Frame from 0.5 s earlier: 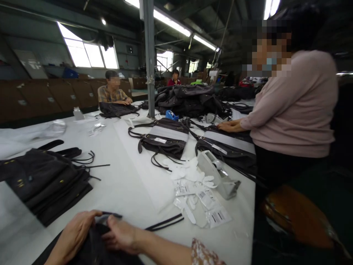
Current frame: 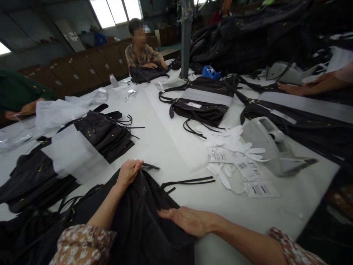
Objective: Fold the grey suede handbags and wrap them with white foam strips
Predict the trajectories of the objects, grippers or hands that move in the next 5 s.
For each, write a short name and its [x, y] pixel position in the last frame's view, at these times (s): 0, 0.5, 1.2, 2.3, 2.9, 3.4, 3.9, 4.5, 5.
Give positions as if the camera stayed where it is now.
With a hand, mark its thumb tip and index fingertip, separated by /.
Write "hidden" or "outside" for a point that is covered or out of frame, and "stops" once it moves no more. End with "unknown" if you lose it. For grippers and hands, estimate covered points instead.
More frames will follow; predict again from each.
dark grey suede handbag: [119, 232] [121, 232] [130, 191] [118, 248] [125, 198] [125, 224] [133, 212] outside outside
left hand: [141, 161]/[138, 171] [146, 160]/[141, 168] [149, 162]/[148, 167] [152, 160]/[143, 166] [148, 147]/[148, 144] [150, 159]/[143, 156] [145, 157]/[135, 148] outside/[157, 238] outside
right hand: [169, 213]/[155, 215] [188, 219]/[163, 201] [150, 145]/[134, 160] outside/[173, 227] [162, 166]/[143, 179] [187, 208]/[173, 191] unknown

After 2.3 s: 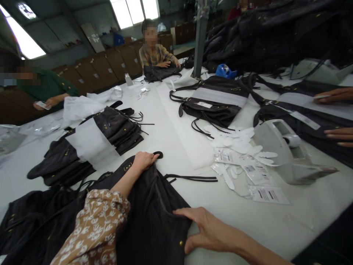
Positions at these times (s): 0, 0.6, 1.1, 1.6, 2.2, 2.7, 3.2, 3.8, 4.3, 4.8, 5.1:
dark grey suede handbag: [124, 225] [133, 186] [131, 207] [139, 199] outside outside outside outside [102, 254] [106, 256] [105, 262]
left hand: [159, 155]/[150, 160] [156, 143]/[156, 140] [157, 154]/[151, 151] [152, 152]/[145, 142] outside/[158, 222] outside/[162, 250] outside outside outside outside [99, 264]/[106, 244]
right hand: [186, 257]/[173, 216] [167, 161]/[150, 171] [187, 199]/[176, 185] unknown

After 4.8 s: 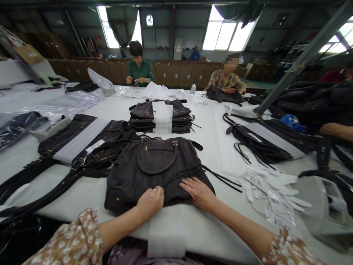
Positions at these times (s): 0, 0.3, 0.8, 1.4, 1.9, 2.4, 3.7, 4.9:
dark grey suede handbag: [158, 173] [159, 175] [162, 174] [157, 171] [150, 162] [141, 144] [142, 147] [137, 149]
left hand: [158, 196]/[162, 194] [164, 170]/[162, 167] [166, 164]/[165, 152] [133, 154]/[137, 150] [111, 159]/[116, 161] [113, 152]/[121, 152] [132, 142]/[134, 144] [113, 148]/[119, 152]
right hand: [192, 192]/[179, 184] [194, 202]/[181, 185] [185, 197]/[180, 183] [184, 196]/[180, 182] [154, 151]/[152, 149] [128, 148]/[128, 148] [134, 143]/[132, 143] [130, 143]/[131, 141]

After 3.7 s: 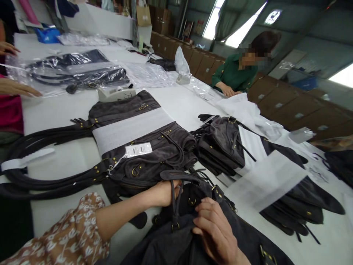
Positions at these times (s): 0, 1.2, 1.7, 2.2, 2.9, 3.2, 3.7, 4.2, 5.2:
dark grey suede handbag: [204, 247] [195, 251] [198, 259] [199, 264] [220, 257] [218, 247] outside outside outside
left hand: [182, 190]/[183, 192] [152, 194]/[156, 199] unknown
right hand: [197, 228]/[192, 224] [185, 208]/[185, 199] [186, 219]/[189, 220] [180, 258]/[171, 242] [197, 218]/[190, 201] [180, 204]/[183, 196] [171, 197]/[181, 190] [174, 202]/[178, 192] outside

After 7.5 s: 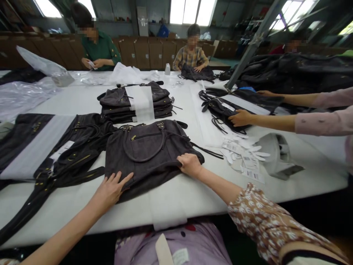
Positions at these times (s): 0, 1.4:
left hand: [120, 186]/[132, 173] [123, 190]/[138, 179]
right hand: [180, 164]/[181, 163] [178, 171]/[170, 167]

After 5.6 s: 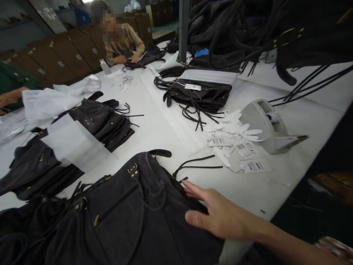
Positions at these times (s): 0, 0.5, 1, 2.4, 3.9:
dark grey suede handbag: [132, 225] [138, 188] [139, 188] [135, 214] outside
right hand: [186, 208]/[181, 181] [190, 201]/[190, 184] [191, 210]/[182, 186] [205, 224]/[195, 211] [191, 225]/[177, 228]

